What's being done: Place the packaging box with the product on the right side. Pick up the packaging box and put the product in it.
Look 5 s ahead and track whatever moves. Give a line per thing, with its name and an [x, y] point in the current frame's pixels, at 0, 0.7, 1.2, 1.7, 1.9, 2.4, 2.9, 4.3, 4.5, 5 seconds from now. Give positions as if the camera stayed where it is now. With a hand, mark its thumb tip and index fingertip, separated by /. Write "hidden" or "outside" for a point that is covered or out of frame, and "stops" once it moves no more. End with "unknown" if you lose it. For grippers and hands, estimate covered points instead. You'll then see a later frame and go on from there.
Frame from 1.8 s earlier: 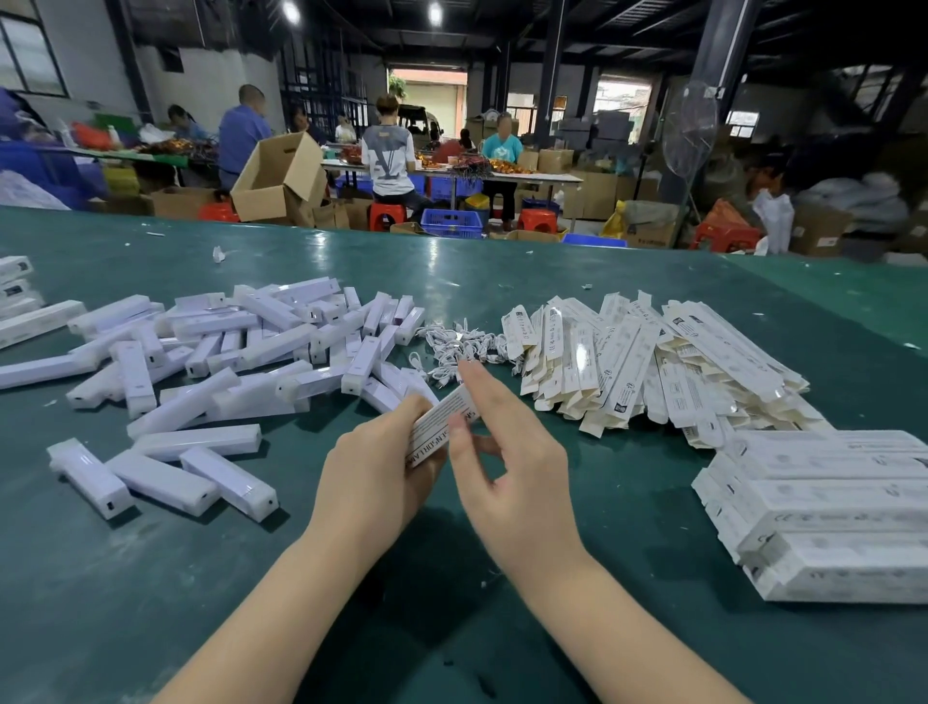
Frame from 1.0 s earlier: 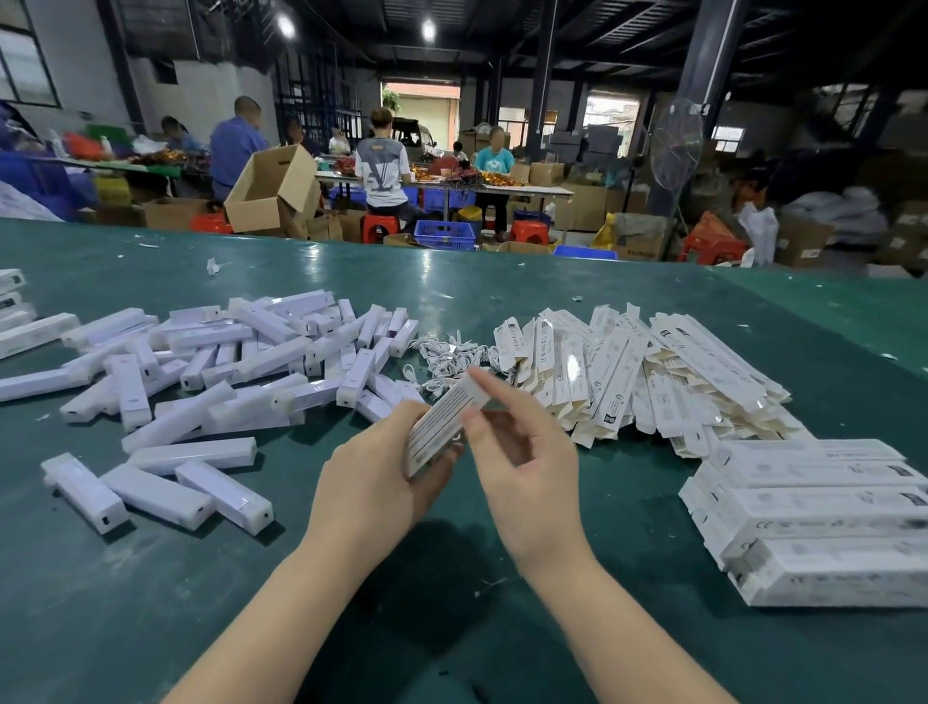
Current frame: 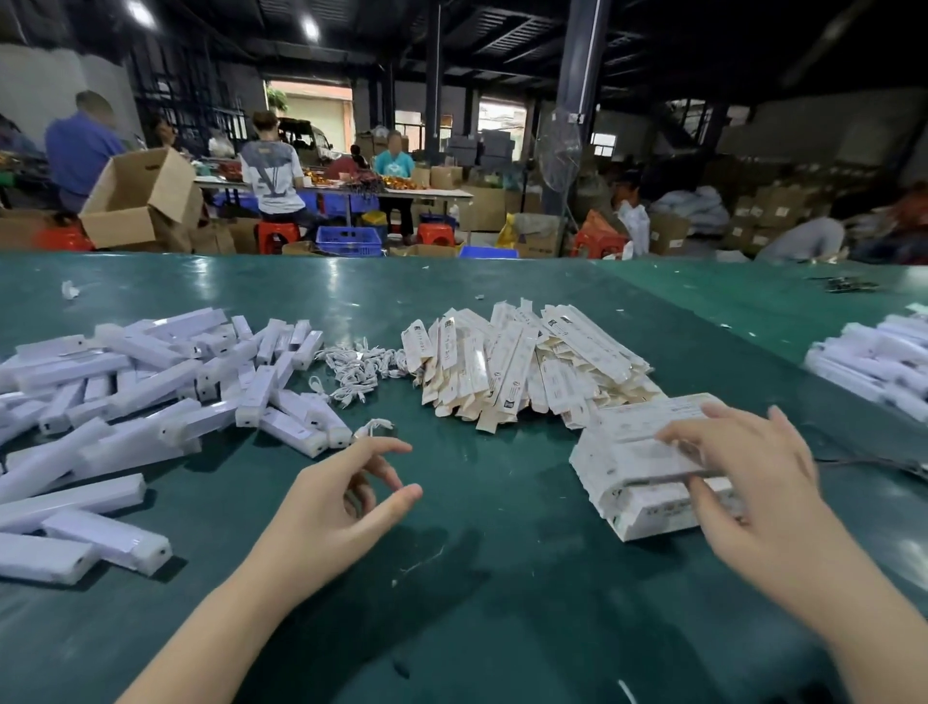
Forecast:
white printed packaging box: [696, 454] [706, 465] [645, 463] stops
white printed packaging box: [518, 369] [518, 369] [518, 369] [507, 362] [503, 367] [404, 336] [284, 418] [277, 416] [280, 416] [293, 415]
left hand: [419, 494]/[412, 452] [392, 487]/[403, 476] [348, 469]/[341, 431] [344, 461]/[337, 434] [343, 463]/[337, 440] [356, 406]/[362, 410] [307, 408]/[324, 401] [304, 412]/[327, 404] [308, 413]/[326, 403] [313, 406]/[343, 406]
right hand: [696, 488]/[655, 452] [636, 487]/[661, 460] [450, 422]/[453, 386] [479, 386]/[467, 389] [453, 394]/[444, 382] [436, 393]/[428, 379] [369, 420]/[348, 432] [346, 440]/[355, 434] [351, 444]/[353, 433] [338, 453]/[349, 417]

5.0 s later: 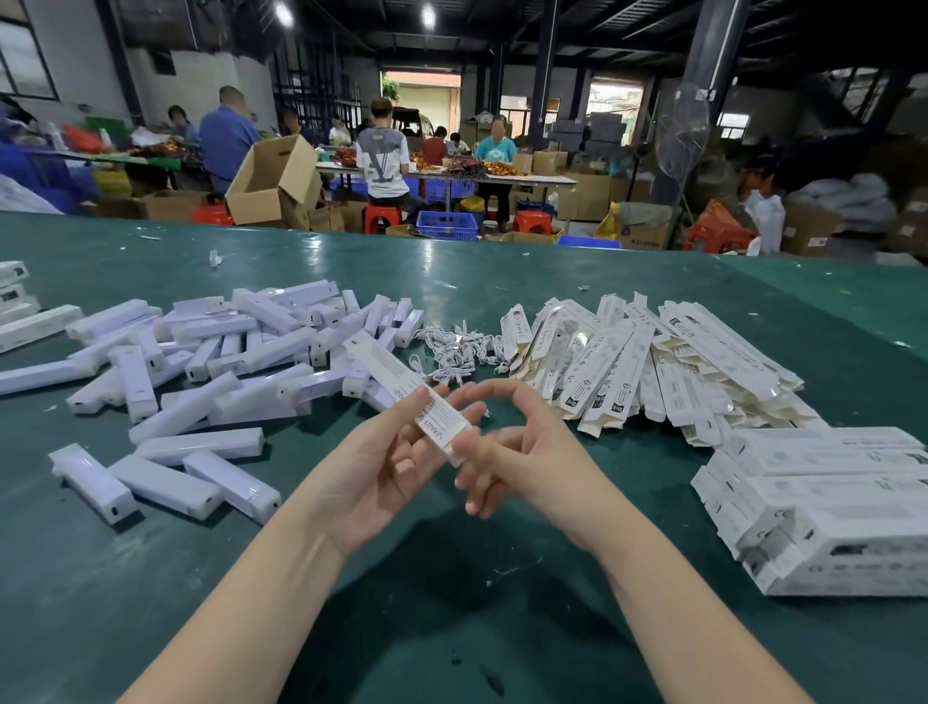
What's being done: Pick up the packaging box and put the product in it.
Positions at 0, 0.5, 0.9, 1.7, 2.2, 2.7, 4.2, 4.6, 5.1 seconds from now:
white printed packaging box: [409, 395] [366, 395] [318, 394] [348, 392] [376, 401] [435, 423] [424, 431] [413, 423] [427, 426]
white LED light bar: [398, 384] [398, 384] [400, 386] [442, 444] [464, 451] [576, 365] [570, 393] [558, 399] [566, 386]
left hand: [426, 387]/[451, 390] [402, 399]/[416, 389] [368, 383]/[363, 391] [402, 392]/[398, 394] [411, 415]/[405, 424] [433, 442]/[409, 424] [427, 440]/[402, 433] [419, 433]/[398, 429] [430, 438]/[400, 437]
right hand: [450, 442]/[461, 403] [468, 426]/[471, 412] [438, 423]/[419, 382] [507, 386]/[502, 380] [487, 453]/[475, 425] [609, 360]/[599, 357] [602, 378]/[589, 377] [586, 382]/[575, 383] [597, 372]/[587, 372]

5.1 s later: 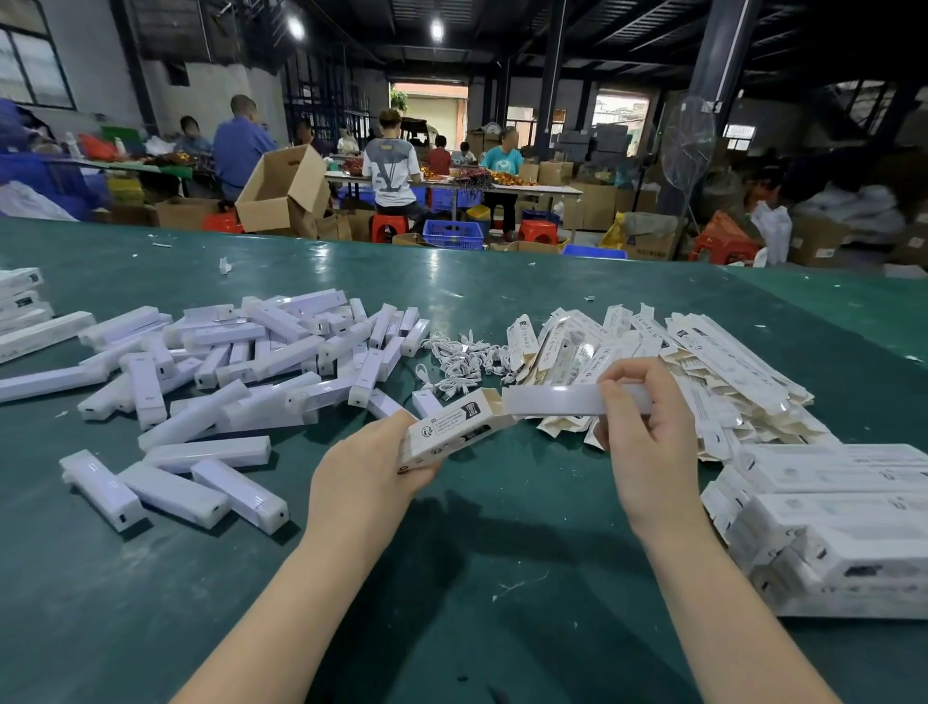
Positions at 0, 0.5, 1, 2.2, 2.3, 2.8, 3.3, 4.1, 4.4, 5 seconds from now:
white printed packaging box: [435, 437] [436, 449] [443, 447] [366, 420] [366, 417] [421, 390] [434, 452] [434, 455] [415, 445] [416, 451]
white LED light bar: [576, 399] [573, 420] [535, 414] hidden hidden hidden hidden hidden hidden hidden
small coiled white cable: [475, 425] [475, 425] [475, 425] [475, 425] [475, 425] [500, 427] [495, 465] [493, 461] [468, 443] [474, 437]
left hand: [437, 448]/[407, 447] [436, 459]/[418, 454] [443, 454]/[428, 450] [398, 401]/[391, 415] [391, 392]/[388, 409] [441, 419]/[428, 416] [492, 461]/[471, 445] [497, 462]/[476, 450] [464, 440]/[455, 437] [464, 439]/[458, 441]
right hand: [606, 386]/[596, 386] [603, 401]/[589, 403] [542, 397]/[580, 376] [509, 463]/[485, 408] [508, 453]/[486, 398] [519, 419]/[472, 398] [494, 443]/[478, 437] [495, 439]/[489, 429] [448, 484]/[459, 412] [458, 463]/[461, 410]

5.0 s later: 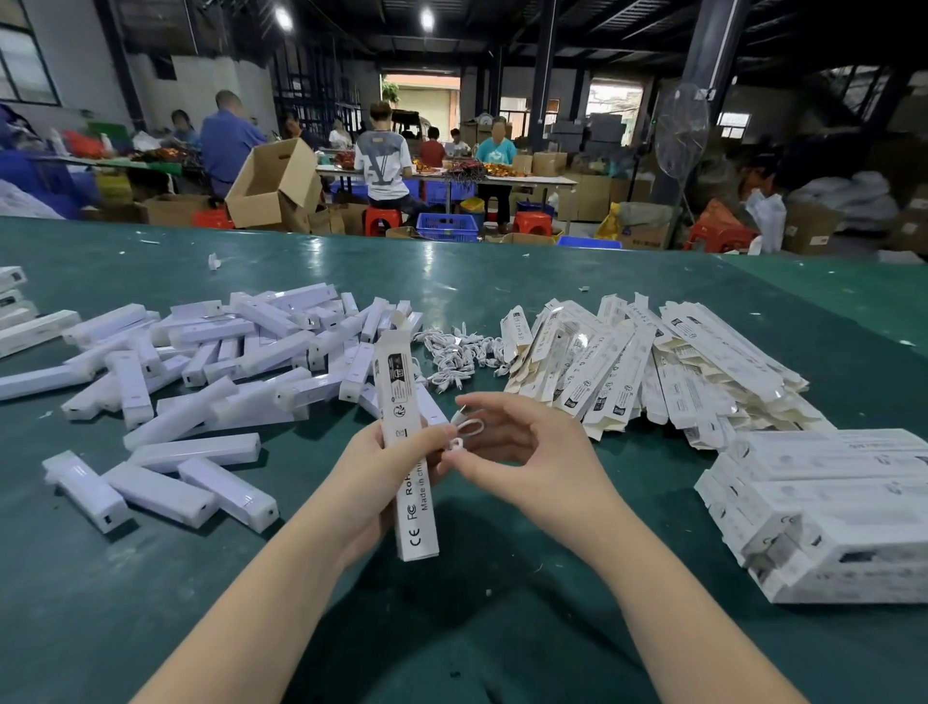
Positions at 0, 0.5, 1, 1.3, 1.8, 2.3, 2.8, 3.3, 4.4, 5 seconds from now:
white printed packaging box: [406, 444] [440, 425] [438, 425] [442, 439] [443, 441] [445, 441] [439, 437] [441, 429] [434, 431] [457, 436]
small coiled white cable: [464, 430] [532, 358] [511, 385] [512, 404] hidden hidden hidden hidden hidden hidden
left hand: [454, 432]/[449, 434] [438, 438]/[421, 433] [442, 440]/[426, 434] [440, 452]/[424, 439] [455, 455]/[440, 442] [457, 458]/[440, 444] [445, 451]/[434, 447] [448, 447]/[440, 444] [440, 447]/[430, 445] [457, 453]/[448, 435]
right hand: [448, 456]/[450, 402] [537, 369]/[543, 332] [515, 401]/[513, 375] [507, 408]/[504, 386] [502, 406]/[505, 389] [496, 406]/[495, 398] [503, 419]/[478, 398] [513, 413]/[490, 400] [489, 400]/[485, 369] [512, 384]/[504, 379]

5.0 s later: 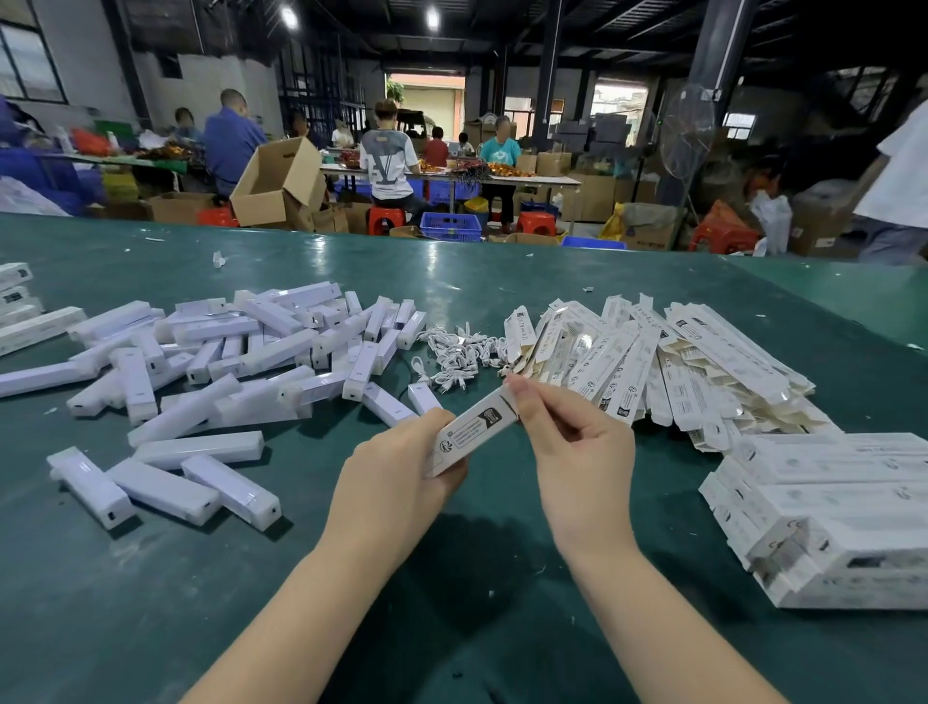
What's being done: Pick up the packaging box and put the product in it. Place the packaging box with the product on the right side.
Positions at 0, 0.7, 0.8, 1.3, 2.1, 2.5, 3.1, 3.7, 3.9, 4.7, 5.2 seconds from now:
white printed packaging box: [461, 437] [460, 423] [483, 417] [518, 413] [847, 440] [848, 435] [833, 434] stops
white printed packaging box: [600, 364] [600, 364] [600, 364] [600, 364] [600, 364] [600, 364] [600, 364] [547, 374] [546, 392] [374, 396] [393, 403]
left hand: [461, 454]/[452, 435] [467, 439]/[452, 423] [485, 444]/[465, 412] [485, 441]/[483, 415] [483, 441]/[494, 460] [493, 461]/[498, 468] [437, 452]/[430, 403] [441, 433]/[436, 422] [437, 430]/[434, 420] [423, 387]/[435, 388] [401, 375]/[422, 382]
right hand: [516, 385]/[509, 380] [486, 401]/[483, 369] [533, 378]/[532, 350] [541, 419]/[520, 393] [714, 456]/[726, 386] [738, 510]/[766, 382] [497, 428]/[489, 375] [508, 424]/[522, 435] [550, 401]/[538, 419] [471, 421]/[452, 425] [449, 456]/[450, 443]

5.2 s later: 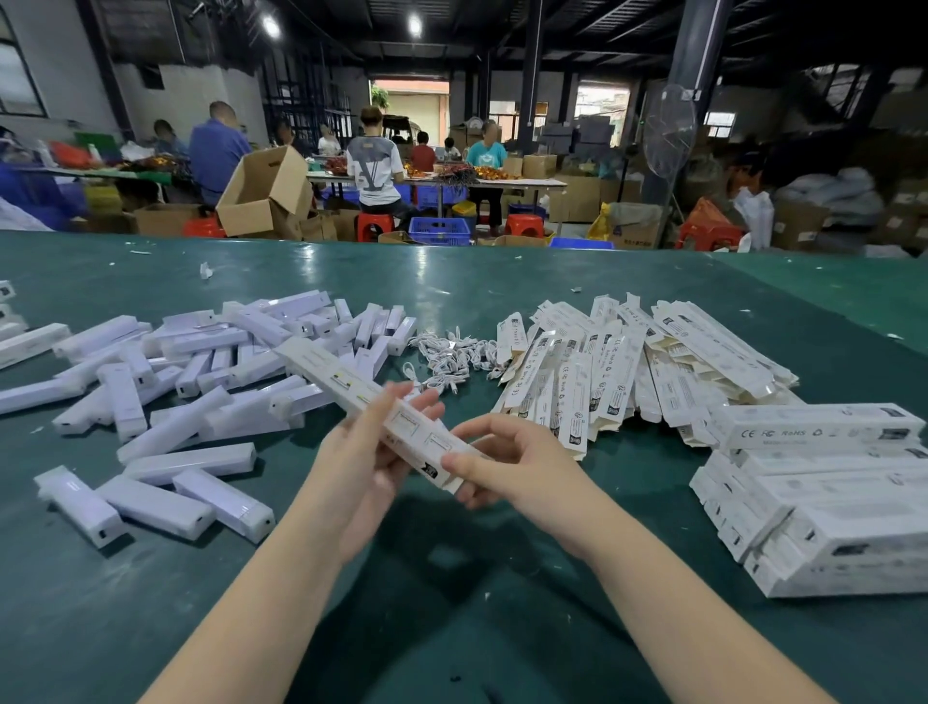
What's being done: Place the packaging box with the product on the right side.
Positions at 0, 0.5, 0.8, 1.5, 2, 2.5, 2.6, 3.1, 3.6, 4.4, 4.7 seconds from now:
white printed packaging box: [380, 412] [371, 421] [358, 437] [343, 453] [332, 444] [342, 436] [342, 436] [368, 452] [358, 428] [388, 465] [372, 447]
white LED light bar: hidden hidden hidden [396, 427] [396, 427] [396, 427] [396, 427] [396, 427] [396, 427] [396, 427] [443, 417]
left hand: [391, 383]/[413, 388] [377, 369]/[392, 373] [369, 381]/[371, 391] [358, 403]/[354, 392] [342, 398]/[333, 396] [362, 393]/[362, 384] [362, 395]/[363, 384] [393, 412]/[395, 385] [383, 420]/[393, 415] [402, 468]/[395, 471] [402, 436]/[402, 437]
right hand: [441, 462]/[442, 449] [448, 438]/[430, 452] [422, 482]/[449, 459] [393, 499]/[392, 521] [392, 516]/[385, 503] [386, 507]/[386, 437] [386, 507]/[386, 432] [362, 537]/[406, 409] [388, 517]/[418, 396] [475, 439]/[468, 417] [449, 478]/[439, 409]

